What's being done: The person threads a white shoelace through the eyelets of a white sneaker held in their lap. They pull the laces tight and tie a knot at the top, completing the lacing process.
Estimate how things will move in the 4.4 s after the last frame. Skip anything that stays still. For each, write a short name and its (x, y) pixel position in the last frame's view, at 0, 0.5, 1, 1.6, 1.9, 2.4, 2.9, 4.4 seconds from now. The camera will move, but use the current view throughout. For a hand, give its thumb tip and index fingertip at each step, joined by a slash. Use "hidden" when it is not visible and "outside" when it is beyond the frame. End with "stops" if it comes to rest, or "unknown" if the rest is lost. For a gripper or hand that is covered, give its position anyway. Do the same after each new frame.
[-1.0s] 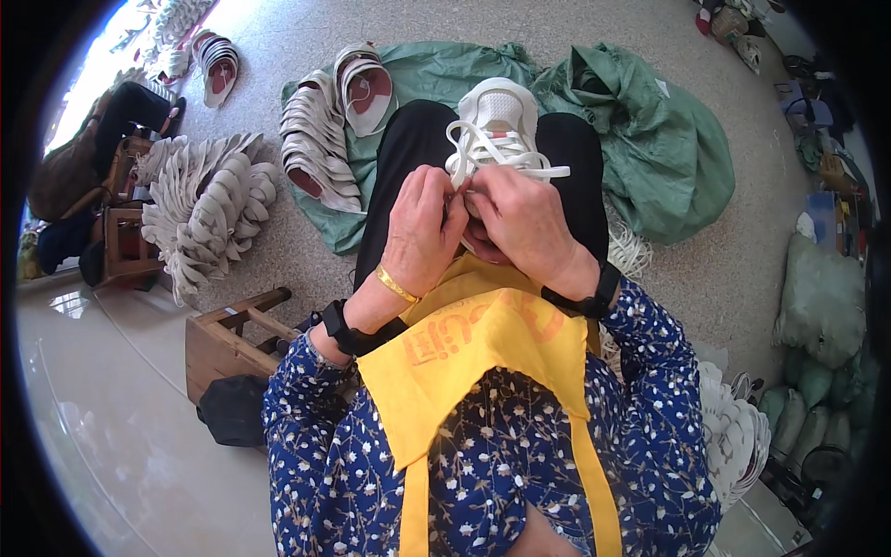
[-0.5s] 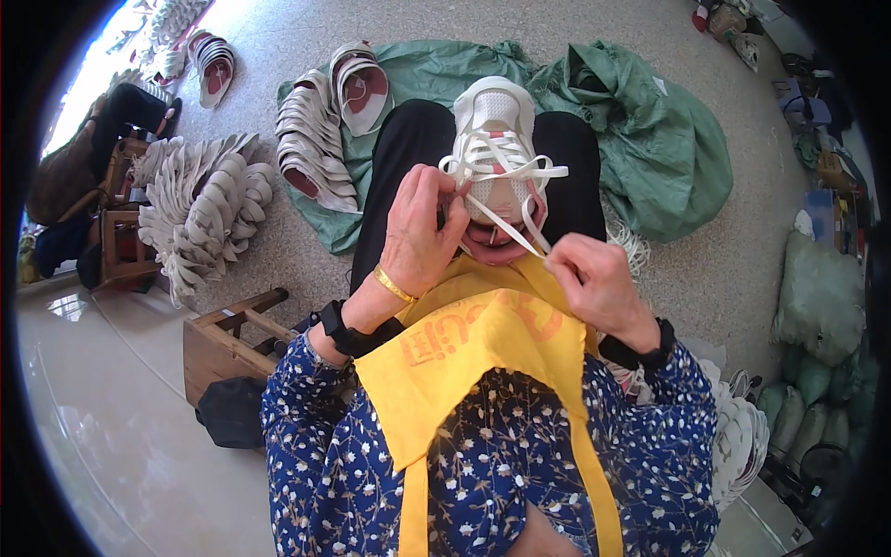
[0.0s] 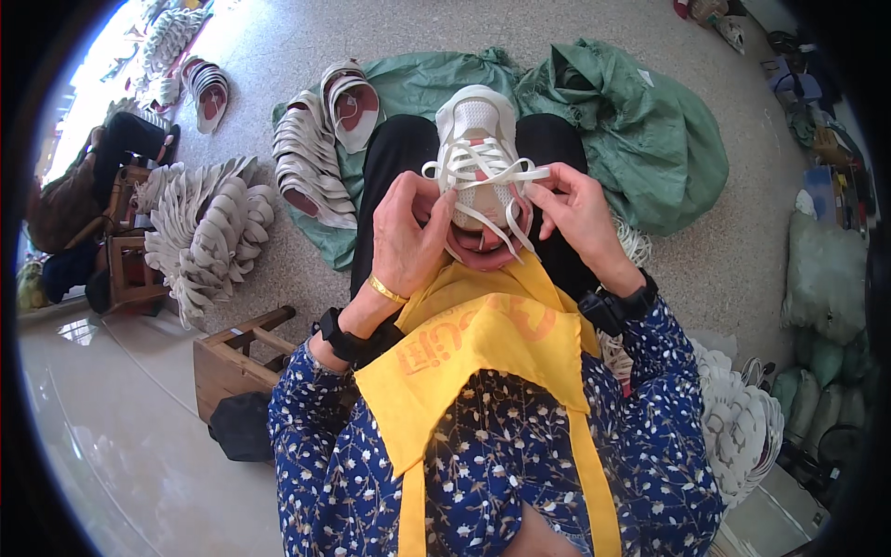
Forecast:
white sneaker upper with pink lining: (480, 174) (478, 172) (478, 173) (478, 172) (480, 173) (477, 171) (452, 171) hidden
white shoelace: (483, 174) (481, 175) (479, 184) (477, 180) (480, 179) (471, 154) (412, 139) hidden
left hand: (452, 195)/(438, 197) (450, 186)/(436, 192) (442, 205)/(432, 199) (421, 203)/(404, 193) (437, 241)/(425, 236) (471, 264)/(472, 244) (428, 258)/(422, 244) (476, 78)/(458, 71)
right hand: (529, 187)/(530, 187) (526, 214)/(527, 208) (522, 194)/(531, 192) (528, 188)/(535, 184) (520, 208)/(534, 195) (515, 171)/(528, 171) (531, 200)/(532, 190) (524, 69)/(523, 34)

